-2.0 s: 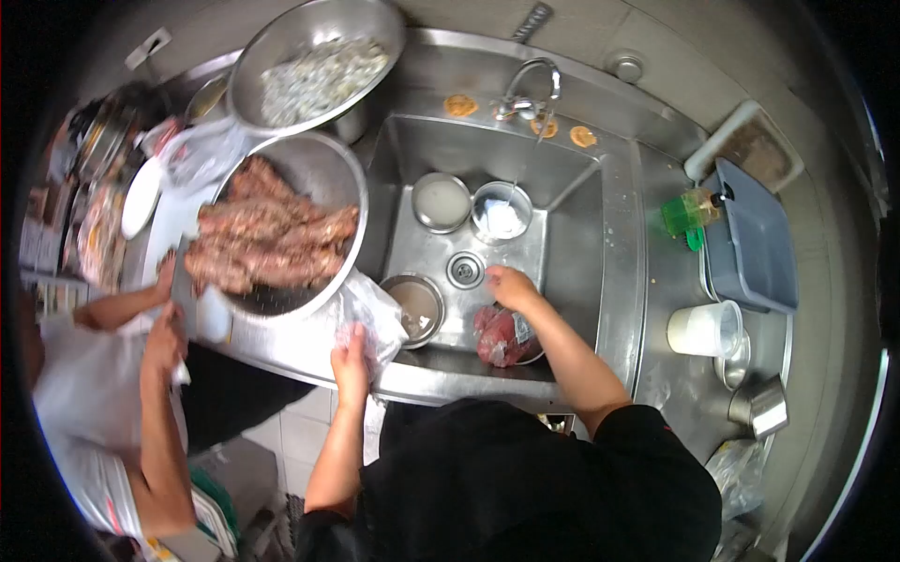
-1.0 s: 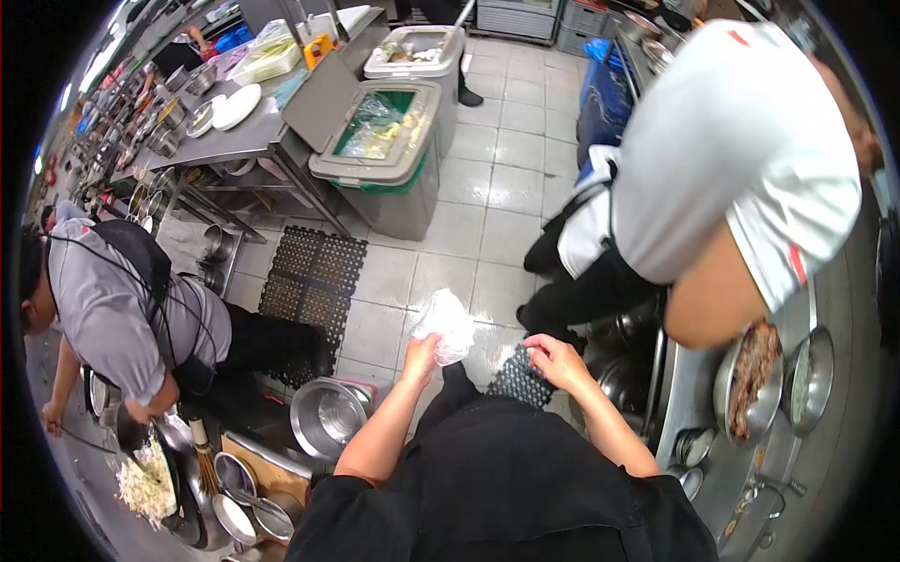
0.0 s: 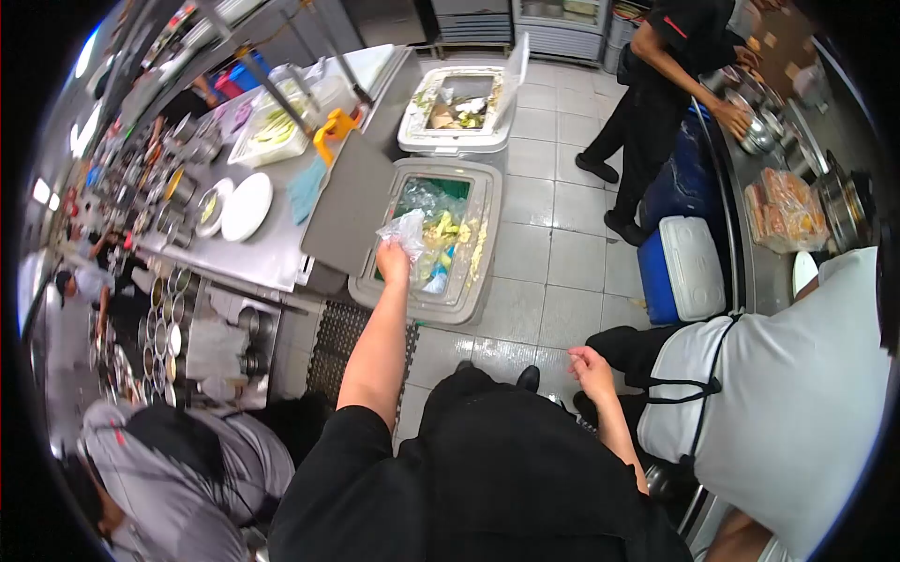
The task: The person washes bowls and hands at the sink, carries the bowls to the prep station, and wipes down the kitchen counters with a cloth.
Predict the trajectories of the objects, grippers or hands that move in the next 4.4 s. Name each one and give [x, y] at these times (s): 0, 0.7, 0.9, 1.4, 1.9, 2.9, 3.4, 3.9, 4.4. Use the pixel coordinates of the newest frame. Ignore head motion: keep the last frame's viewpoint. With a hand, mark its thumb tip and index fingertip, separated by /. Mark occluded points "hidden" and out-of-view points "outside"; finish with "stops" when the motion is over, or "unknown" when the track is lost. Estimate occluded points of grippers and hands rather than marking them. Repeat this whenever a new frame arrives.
left hand: [393, 239]/[398, 235] [460, 233]/[444, 231] [518, 237]/[496, 245] [537, 399]/[533, 380] [593, 469]/[585, 461] [762, 518]/[761, 513] [635, 543]/[626, 538] outside outside
right hand: [573, 354]/[570, 350] [534, 478]/[530, 477] [503, 506]/[500, 505] outside/[550, 561] outside unknown

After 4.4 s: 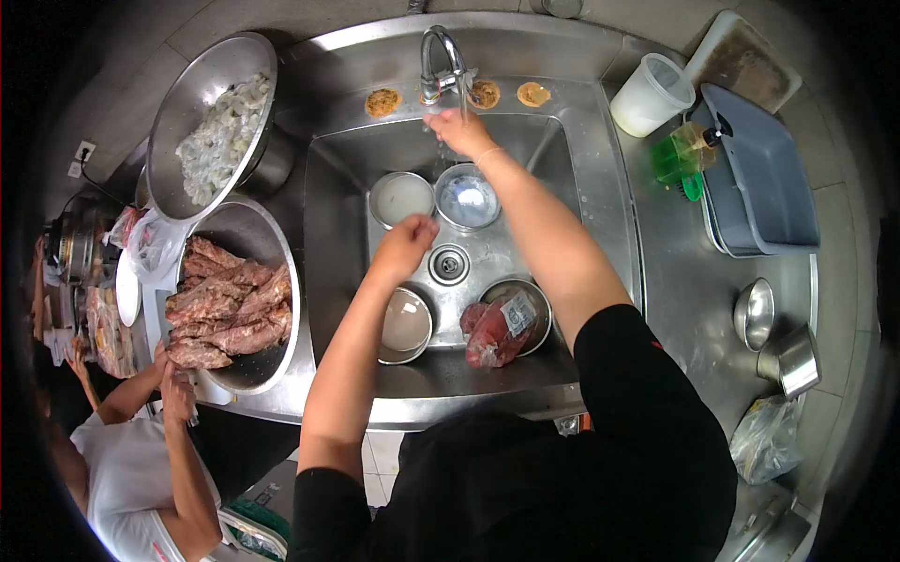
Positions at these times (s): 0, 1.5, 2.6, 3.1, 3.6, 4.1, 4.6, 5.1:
left hand: [433, 224]/[432, 226] [499, 142]/[494, 143] [469, 177]/[464, 169] [494, 174]/[499, 164] [453, 117]/[468, 135] [487, 184]/[526, 194] [456, 128]/[477, 142] [465, 147]/[472, 168]
right hand: [426, 108]/[437, 123] [481, 137]/[444, 154] [402, 167]/[396, 170] [435, 148]/[436, 151] [431, 159]/[431, 158] [390, 132]/[408, 148] [477, 166]/[474, 149] [570, 144]/[566, 136]

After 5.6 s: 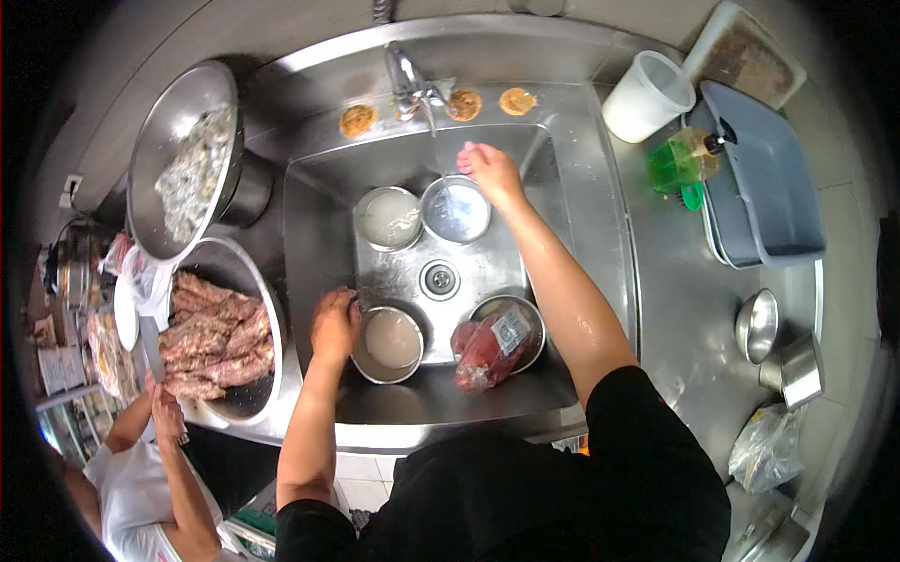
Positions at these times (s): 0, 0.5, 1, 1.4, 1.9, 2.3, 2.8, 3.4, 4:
left hand: [353, 304]/[350, 289] [333, 377]/[331, 365] [330, 373]/[328, 366] [329, 368]/[326, 362] stops
right hand: [465, 140]/[461, 154] [415, 170]/[422, 163] [481, 226]/[484, 212] [458, 193]/[467, 183] [453, 202]/[459, 205] [456, 198]/[465, 189] [439, 192]/[443, 208] [359, 173]/[352, 182] [311, 144]/[334, 167]

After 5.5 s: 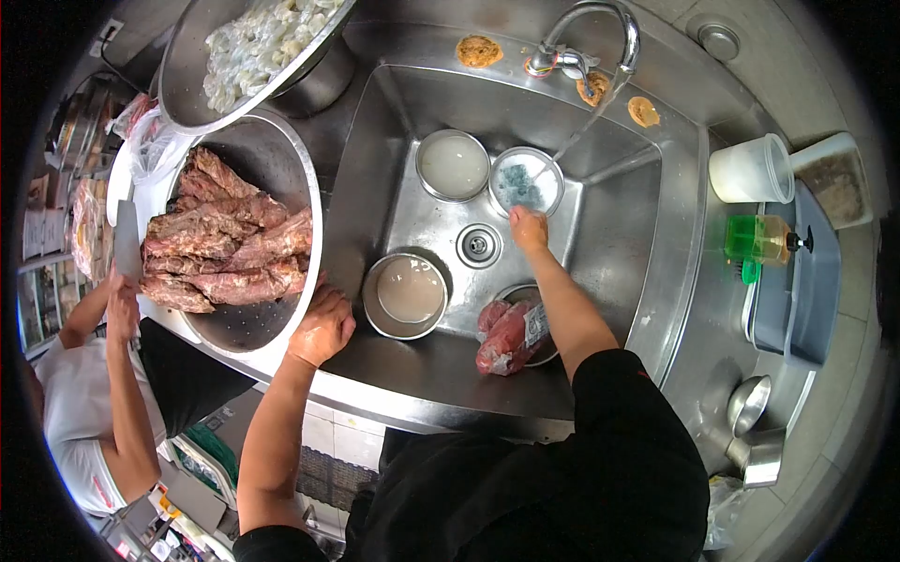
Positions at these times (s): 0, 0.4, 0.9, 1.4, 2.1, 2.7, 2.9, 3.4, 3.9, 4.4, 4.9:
steel pot of soapy water: [526, 183] [527, 183] [526, 184] [527, 184] [527, 184] [527, 185] [525, 185] [535, 186] [578, 162] [678, 165] [699, 168]
left hand: [347, 312]/[347, 305] [348, 313]/[346, 307] [347, 313]/[346, 306] [347, 313]/[346, 306] [347, 314]/[346, 307] [349, 313]/[349, 305] [350, 312]/[348, 307] [345, 315]/[343, 309] [346, 322]/[343, 315] [383, 299]/[383, 290] [431, 167]/[412, 164]
right hand: [509, 208]/[513, 210] [509, 207]/[512, 209] [509, 207]/[512, 209] [509, 206]/[512, 208] [509, 208]/[511, 208] [556, 200]/[563, 203] [545, 202]/[545, 206] [570, 206]/[569, 208] [632, 186]/[636, 182] [717, 196]/[709, 193] [744, 202]/[755, 205]

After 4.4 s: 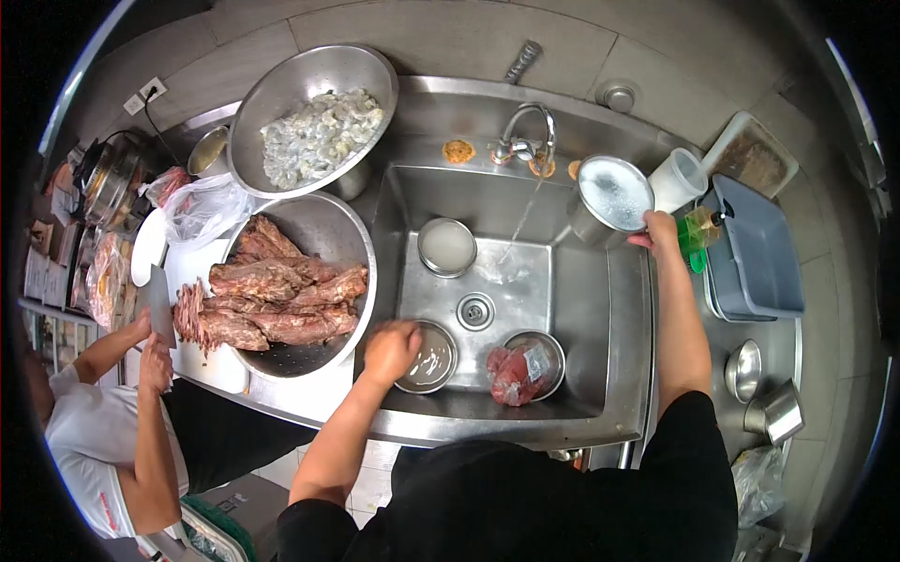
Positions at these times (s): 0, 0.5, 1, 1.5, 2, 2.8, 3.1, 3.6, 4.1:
blue and green sponge: hidden hidden hidden [627, 200] [558, 245] [492, 264] [489, 274] [515, 263] [517, 294]
small steel bowl: [446, 247] [446, 247] [446, 247] [443, 249] [443, 227] [511, 249] [511, 248] [501, 256] [501, 256]
small steel bowl: hidden hidden hidden hidden [482, 218] [482, 218] [482, 218] [482, 218] [463, 226]
left hand: [416, 330]/[414, 325] [432, 245]/[416, 245] [425, 245]/[415, 236] [419, 242]/[407, 238] [430, 218]/[425, 211] [485, 249]/[483, 251] [487, 248]/[484, 249] [468, 242]/[461, 240] [407, 241]/[402, 242]
right hand: [641, 209]/[637, 210] [662, 205]/[673, 205] [624, 204]/[632, 174] [633, 197]/[636, 184] [575, 237]/[566, 227] [502, 274]/[499, 262] [499, 272]/[497, 261] [525, 260]/[524, 251] [519, 283]/[517, 281]

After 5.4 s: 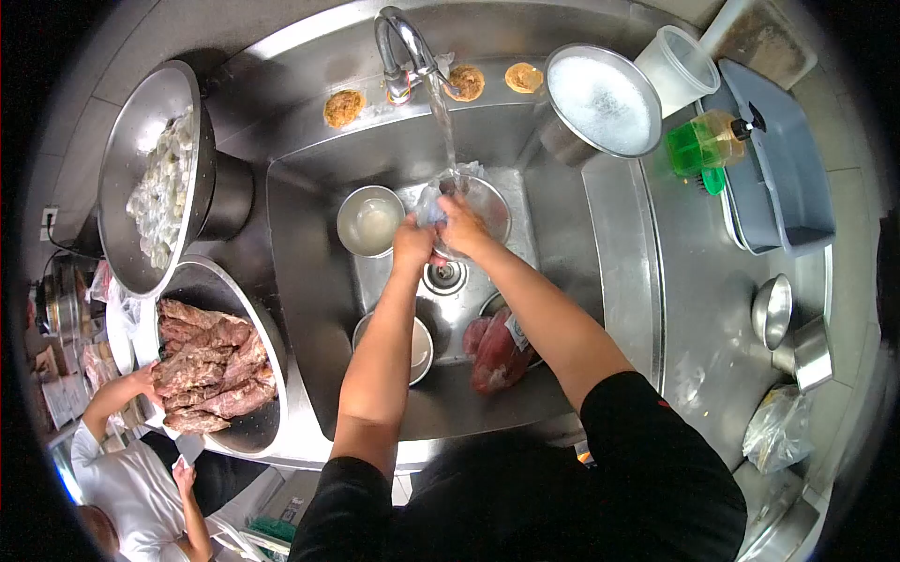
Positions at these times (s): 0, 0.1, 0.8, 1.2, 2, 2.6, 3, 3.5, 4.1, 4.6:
blue and green sponge: [432, 209] [427, 236] [495, 200] [500, 196] [504, 197] [502, 205] [444, 208] [461, 214] [464, 204] [456, 217]
small steel bowl: [468, 215] [440, 208] [451, 222] [456, 217] [443, 210] [448, 222] [461, 216] [460, 217] [466, 220] [433, 218]
left hand: [429, 225]/[427, 209] [413, 222]/[411, 207] [414, 216]/[409, 216] [423, 208]/[412, 215] [407, 206]/[406, 214] [417, 218]/[411, 222] [427, 216]/[427, 221] [430, 214]/[430, 217] [435, 211]/[430, 225] [403, 219]/[397, 231]
right hand: [440, 213]/[441, 201] [429, 242]/[435, 231] [488, 198]/[496, 183] [494, 198]/[508, 179] [492, 198]/[498, 186] [494, 206]/[498, 192] [446, 226]/[450, 189] [468, 210]/[459, 205] [461, 226]/[460, 211] [464, 215]/[462, 203]

